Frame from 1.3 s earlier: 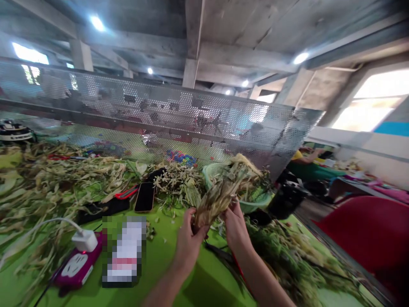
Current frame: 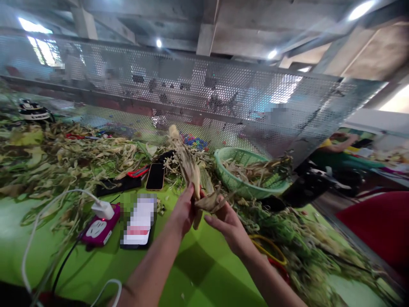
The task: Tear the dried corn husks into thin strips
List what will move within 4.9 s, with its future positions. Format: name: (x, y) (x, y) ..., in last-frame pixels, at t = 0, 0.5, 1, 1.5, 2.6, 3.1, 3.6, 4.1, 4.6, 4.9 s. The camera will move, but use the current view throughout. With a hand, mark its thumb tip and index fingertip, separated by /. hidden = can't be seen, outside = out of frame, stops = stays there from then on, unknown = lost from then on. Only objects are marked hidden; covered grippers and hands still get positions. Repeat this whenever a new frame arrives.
dried corn ear in husk: (188, 169) (174, 181) (143, 151) (185, 184) (171, 203) (196, 277) (201, 283) (187, 277) (186, 284) (193, 272)
red and yellow handled scissors: (268, 252) (268, 252) (268, 252) (268, 252) (260, 256) (305, 275) (321, 280) (321, 266) (302, 279) (290, 268)
small dried husk piece: (211, 202) (208, 267) outside (239, 198) (235, 210) stops
left hand: (193, 182)/(200, 188) (178, 175)/(185, 186) (151, 164)/(158, 165) (196, 205)/(204, 201) (225, 236)/(216, 208) (224, 256)/(228, 230) (226, 260)/(230, 238) (212, 240)/(220, 232) (216, 243)/(218, 217) (214, 242)/(216, 215)
right hand: (207, 215)/(206, 200) (210, 262)/(208, 282) (291, 300)/outside (261, 185)/(253, 184) (273, 268)/(254, 236) (289, 272)/(272, 243) (297, 268)/(276, 239) (301, 259)/(280, 229) (285, 269)/(267, 236) (276, 267)/(255, 234)

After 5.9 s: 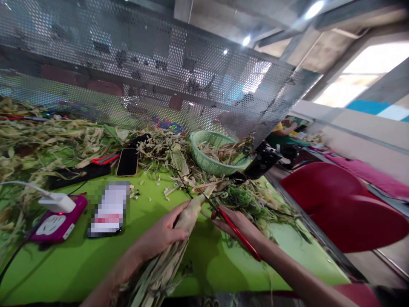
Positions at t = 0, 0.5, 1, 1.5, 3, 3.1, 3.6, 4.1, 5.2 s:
dried corn ear in husk: (173, 252) (178, 249) (177, 254) (172, 253) (193, 156) (189, 157) (165, 152) (173, 154) (206, 165)
red and yellow handled scissors: (230, 224) (230, 230) (230, 233) (232, 229) (243, 219) stops
bunch of dried husk leaves: hidden hidden hidden hidden hidden hidden (215, 179) (231, 173) (230, 173)
left hand: (189, 234)/(192, 202) (194, 239)/(195, 206) (196, 240)/(197, 207) (193, 228)/(193, 204) (197, 187)/(198, 181) (201, 190)/(198, 180) (184, 180)/(181, 177) (180, 179)/(175, 172) (204, 197)/(197, 177)
right hand: (215, 220)/(215, 221) (213, 222)/(215, 222) (215, 226)/(217, 226) (222, 222)/(225, 221) (201, 186)/(199, 194) (199, 190)/(198, 197) (211, 184)/(207, 183) (214, 183)/(210, 191) (205, 187)/(205, 185)

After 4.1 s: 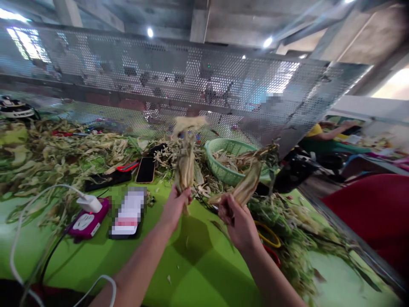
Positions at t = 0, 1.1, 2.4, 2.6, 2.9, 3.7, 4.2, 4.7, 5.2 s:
dried corn ear in husk: (185, 164) (219, 175) (192, 176) (192, 179) (187, 176) (190, 173) (183, 171) (203, 165) (208, 170)
bunch of dried husk leaves: (246, 185) (245, 184) (231, 190) (232, 191) (242, 194) (247, 194) (252, 222) (288, 245) (329, 249)
left hand: (192, 189)/(188, 181) (216, 209)/(209, 188) (216, 216)/(212, 201) (218, 217)/(217, 203) (201, 193)/(201, 189) (201, 189)/(199, 188) (189, 167)/(188, 181) (209, 166)/(209, 175) (212, 168)/(215, 175)
right hand: (227, 195)/(223, 203) (218, 199)/(219, 197) (209, 206)/(210, 199) (211, 206)/(212, 201) (223, 201)/(223, 197) (222, 206)/(222, 205) (228, 235)/(227, 248) (258, 251)/(260, 272) (301, 248)/(301, 259)

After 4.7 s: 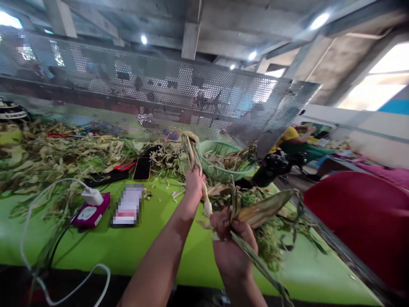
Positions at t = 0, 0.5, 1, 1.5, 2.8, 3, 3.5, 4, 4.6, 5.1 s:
dried corn ear in husk: (194, 162) (199, 165) (190, 231) (216, 220) (173, 228) (174, 229) (178, 223) (176, 225) (179, 214) (191, 223)
red and yellow handled scissors: (239, 220) (239, 220) (239, 220) (239, 220) (239, 220) (239, 220) (236, 220) (228, 220) (214, 219) (218, 224)
bunch of dried husk leaves: (256, 215) (281, 214) (312, 197) (244, 173) (207, 180) (196, 189) stops
left hand: (200, 163)/(200, 170) (202, 163)/(205, 170) outside/(255, 303) (219, 234)/(214, 227) (180, 207)/(180, 207) (180, 207)/(182, 205) (184, 208)/(187, 207) (183, 206)/(187, 204) (186, 210)/(187, 207) (195, 225)/(196, 218)
right hand: (233, 218)/(234, 232) (260, 212)/(260, 219) (309, 185)/(298, 191) (239, 166)/(234, 179) (203, 178)/(208, 172) (220, 198)/(219, 194) (246, 225)/(232, 206) unknown

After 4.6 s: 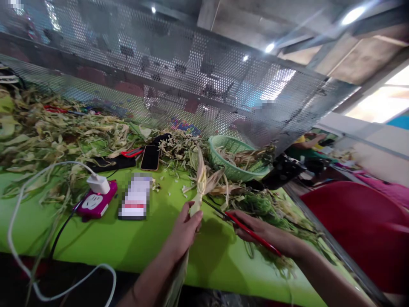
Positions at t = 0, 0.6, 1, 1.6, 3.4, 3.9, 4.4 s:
dried corn ear in husk: (194, 213) (206, 225) (207, 226) (213, 233) hidden hidden (220, 242)
red and yellow handled scissors: (243, 228) (245, 234) (243, 238) (247, 245) hidden hidden hidden
left hand: (204, 211)/(201, 206) (213, 228)/(211, 219) (213, 233)/(211, 222) (214, 241)/(216, 228) unknown
right hand: (236, 230)/(223, 216) (230, 234)/(225, 217) (228, 231)/(230, 231) (229, 237)/(225, 226) unknown

